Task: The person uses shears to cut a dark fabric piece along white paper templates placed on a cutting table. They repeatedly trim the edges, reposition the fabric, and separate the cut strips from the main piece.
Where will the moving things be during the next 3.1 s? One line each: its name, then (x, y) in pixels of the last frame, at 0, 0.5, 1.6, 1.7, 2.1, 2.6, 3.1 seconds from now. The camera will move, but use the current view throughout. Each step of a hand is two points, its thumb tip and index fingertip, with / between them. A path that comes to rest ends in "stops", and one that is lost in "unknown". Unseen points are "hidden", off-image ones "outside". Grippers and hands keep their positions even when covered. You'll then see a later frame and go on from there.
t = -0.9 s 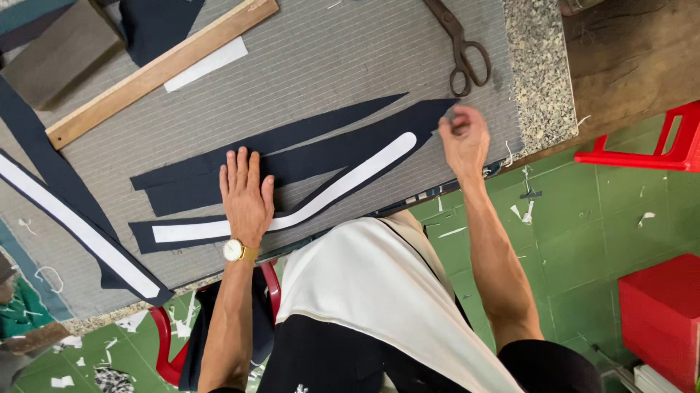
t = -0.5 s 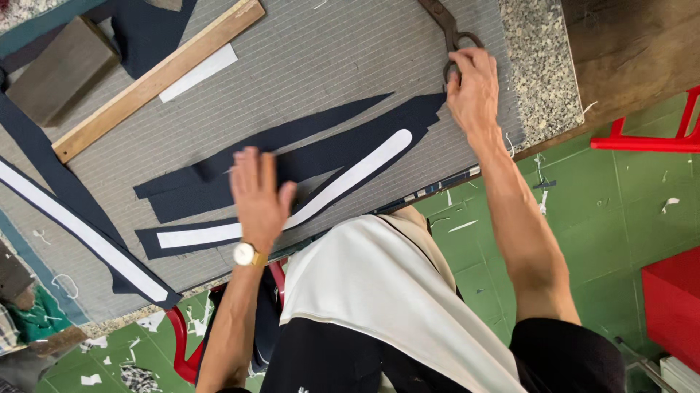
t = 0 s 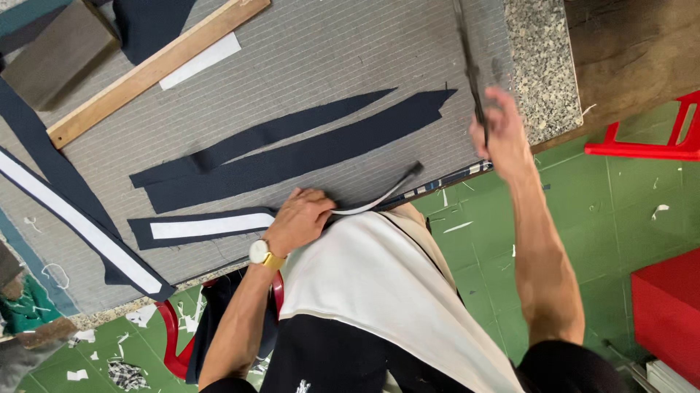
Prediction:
large metal shears: (472, 74) (464, 183) (474, 95) (470, 66) (455, 67) stops
navy fabric strip with white template: (287, 219) (292, 216) (288, 224) (284, 225) (274, 219) (289, 188) (286, 179)
left hand: (332, 213)/(328, 217) (327, 200)/(325, 196) (330, 203)/(328, 193) (325, 204)/(320, 197) (263, 242)/(238, 221) (243, 214)/(229, 202) (249, 195)/(229, 176)
right hand: (468, 124)/(483, 93) (468, 214)/(465, 229) (468, 135)/(483, 121) (474, 110)/(486, 88) (400, 175)/(408, 151) (419, 148)/(433, 130) (411, 123)/(419, 99)

